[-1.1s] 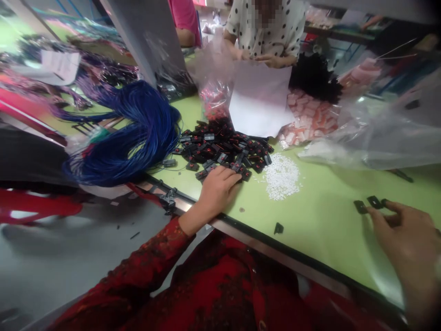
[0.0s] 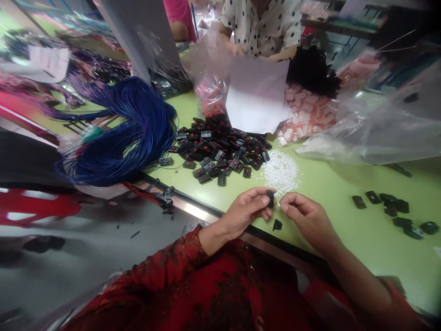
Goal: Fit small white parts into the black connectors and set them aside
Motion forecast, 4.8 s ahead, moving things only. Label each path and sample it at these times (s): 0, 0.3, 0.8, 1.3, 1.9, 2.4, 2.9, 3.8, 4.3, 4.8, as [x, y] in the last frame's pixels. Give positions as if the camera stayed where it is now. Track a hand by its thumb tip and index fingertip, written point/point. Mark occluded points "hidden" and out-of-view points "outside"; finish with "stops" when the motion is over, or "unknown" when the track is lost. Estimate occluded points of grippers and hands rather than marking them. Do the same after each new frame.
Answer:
black connector: [270, 199] [272, 199] [273, 200] [275, 206] [276, 205] [275, 202] [276, 201] [277, 204] stops
left hand: [272, 198]/[274, 192] [275, 203]/[276, 193] [276, 208]/[276, 193] [277, 214]/[281, 198] [282, 213]/[281, 199] [281, 209]/[279, 198] [279, 206]/[279, 197] [282, 215]/[281, 198] stops
right hand: [282, 204]/[283, 210] [279, 206]/[280, 211] [278, 207]/[281, 211] [279, 212]/[280, 215] [281, 206]/[283, 217] [279, 209]/[280, 211] [284, 207]/[282, 208] [280, 212]/[283, 215] [282, 212]/[287, 219] [281, 211]/[287, 218]

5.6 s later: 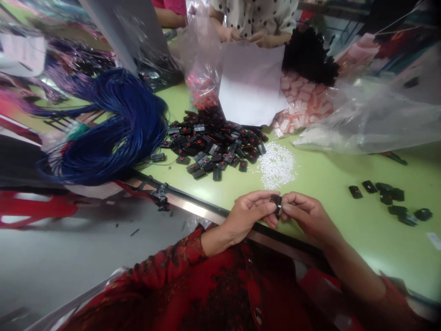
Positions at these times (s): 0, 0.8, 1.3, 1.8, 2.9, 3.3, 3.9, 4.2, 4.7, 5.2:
black connector: [276, 200] [272, 195] [270, 196] [272, 198] [274, 200] [274, 199] [273, 200] [280, 206] [388, 199] [388, 199]
left hand: [279, 206]/[280, 196] [276, 200]/[273, 190] [273, 198]/[271, 190] [276, 200]/[273, 194] [280, 204]/[276, 195] [277, 202]/[275, 193] [279, 207]/[275, 194] [286, 216]/[283, 194] [246, 172]/[246, 172] [246, 181]/[249, 182]
right hand: [280, 205]/[282, 210] [284, 196]/[285, 197] [279, 188]/[282, 193] [282, 194]/[281, 201] [278, 199]/[281, 197] [281, 201]/[282, 205] [277, 203]/[282, 207] [288, 205]/[288, 200] [314, 195]/[315, 194] [291, 189]/[290, 193]

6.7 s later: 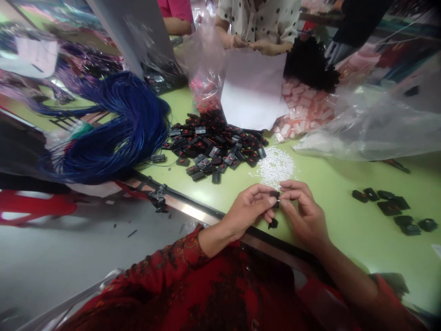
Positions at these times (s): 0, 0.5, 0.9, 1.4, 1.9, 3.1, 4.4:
black connector: [275, 196] [270, 209] [265, 201] [267, 201] [272, 200] [272, 196] [276, 199]
left hand: [280, 198]/[276, 194] [277, 215]/[272, 208] [269, 200]/[267, 196] [270, 201]/[269, 196] [277, 201]/[273, 197] [280, 202]/[273, 195] [280, 207]/[280, 194]
right hand: [283, 200]/[281, 201] [273, 216]/[276, 211] [283, 197]/[283, 197] [276, 195]/[278, 200] [279, 196]/[278, 204] [279, 198]/[281, 202] [279, 202]/[279, 202]

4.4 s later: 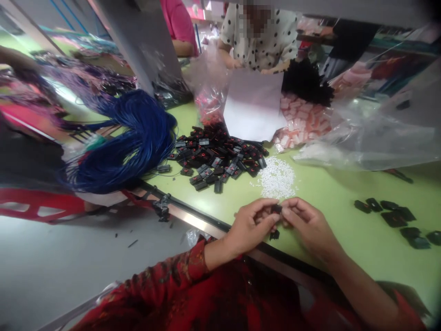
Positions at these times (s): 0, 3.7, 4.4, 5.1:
black connector: hidden hidden [248, 180] [279, 223]
right hand: [279, 212]/[279, 212] [319, 210]/[320, 205] [316, 211]/[316, 206] [281, 229]/[287, 225]

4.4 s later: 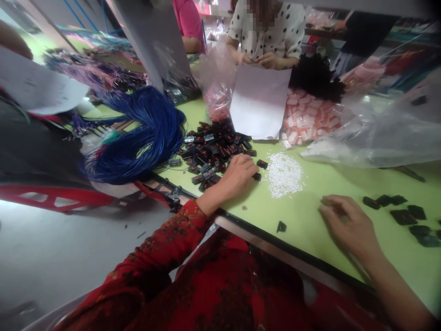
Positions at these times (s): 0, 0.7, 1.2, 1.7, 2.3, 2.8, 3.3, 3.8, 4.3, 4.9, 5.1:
black connector: [256, 176] [287, 216] [277, 206] [274, 202] [277, 208] [278, 209] [280, 209] [280, 214] [275, 201] [277, 202] [278, 203]
left hand: [251, 175]/[258, 175] [285, 223]/[280, 211] [280, 207]/[276, 202] [277, 207]/[275, 196] [279, 214]/[279, 200] [277, 218]/[282, 203] [278, 217]/[284, 203] [286, 224]/[284, 206] [281, 203]/[277, 196] [280, 207]/[280, 195] [281, 209]/[281, 196]
right hand: [323, 207]/[324, 203] [290, 223]/[295, 219] [292, 210]/[292, 211] [295, 199]/[294, 203] [287, 212]/[289, 220] [288, 216]/[288, 221] [286, 214]/[288, 220] [284, 217]/[288, 224] [297, 195]/[296, 199] [288, 206]/[290, 212] [286, 207]/[288, 214]

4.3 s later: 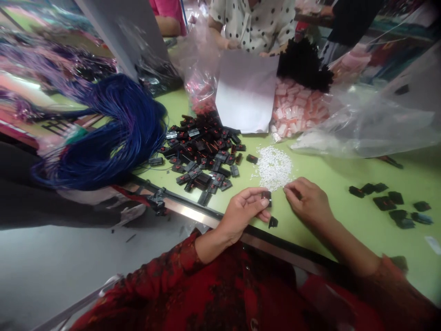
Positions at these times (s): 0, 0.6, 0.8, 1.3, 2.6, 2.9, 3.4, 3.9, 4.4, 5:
black connector: [266, 198] [268, 199] [269, 201] [270, 206] [273, 204] [340, 194] [354, 192] stops
black connector: [252, 159] [252, 159] [252, 159] [252, 159] [252, 159] [252, 159] [253, 156] [275, 201] [269, 205] [270, 204]
left hand: [272, 199]/[268, 192] [271, 203]/[270, 190] [272, 206]/[272, 191] [274, 212]/[274, 195] [278, 211]/[277, 196] [264, 198]/[272, 182] [249, 157]/[254, 158] [276, 210]/[278, 196] [274, 205]/[272, 199] [272, 205]/[274, 195]
right hand: [287, 189]/[286, 193] [279, 202]/[281, 207] [277, 203]/[279, 209] [277, 206]/[280, 210] [279, 204]/[279, 212] [323, 197]/[328, 200] [338, 191]/[343, 185] [279, 209]/[280, 196] [286, 206]/[284, 207] [282, 196]/[283, 201]

